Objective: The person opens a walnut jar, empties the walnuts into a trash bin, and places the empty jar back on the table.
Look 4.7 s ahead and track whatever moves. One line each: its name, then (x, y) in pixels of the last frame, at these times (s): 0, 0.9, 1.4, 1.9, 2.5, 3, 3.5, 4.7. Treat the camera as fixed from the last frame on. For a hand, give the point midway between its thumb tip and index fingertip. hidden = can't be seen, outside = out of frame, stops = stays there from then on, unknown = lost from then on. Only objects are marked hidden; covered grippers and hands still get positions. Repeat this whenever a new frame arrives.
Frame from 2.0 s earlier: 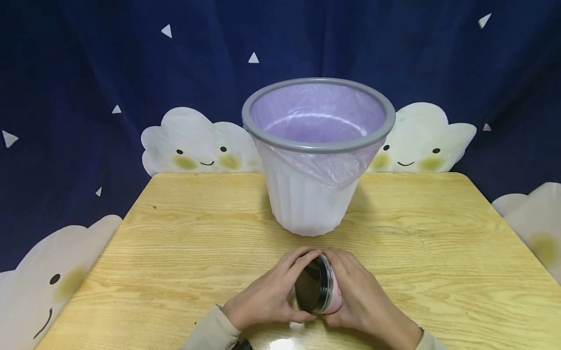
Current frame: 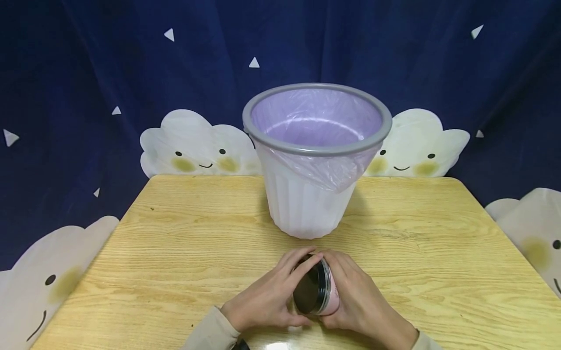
clear walnut jar with pink label: (331, 292) (331, 292) (332, 292) (332, 293) (331, 292) (332, 292) (332, 295) (332, 305)
right hand: (322, 285) (322, 285) (322, 285) (322, 285) (321, 285) (321, 285) (321, 287) (316, 298)

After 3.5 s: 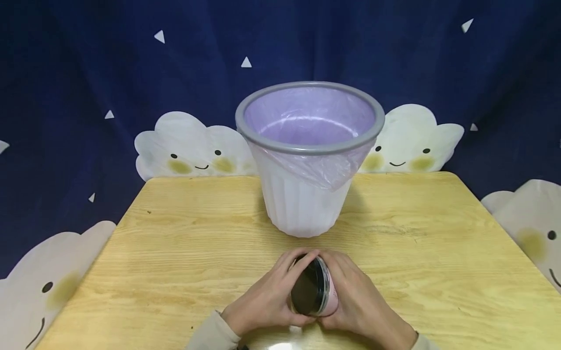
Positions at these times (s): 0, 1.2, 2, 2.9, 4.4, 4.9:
clear walnut jar with pink label: (330, 293) (331, 303) (331, 307) (329, 305) (327, 309) (327, 309)
round black jar lid: (308, 287) (305, 296) (306, 300) (305, 299) (302, 303) (302, 304)
left hand: (318, 285) (318, 295) (318, 300) (316, 300) (310, 305) (310, 303)
right hand: (320, 286) (314, 296) (318, 298) (316, 297) stops

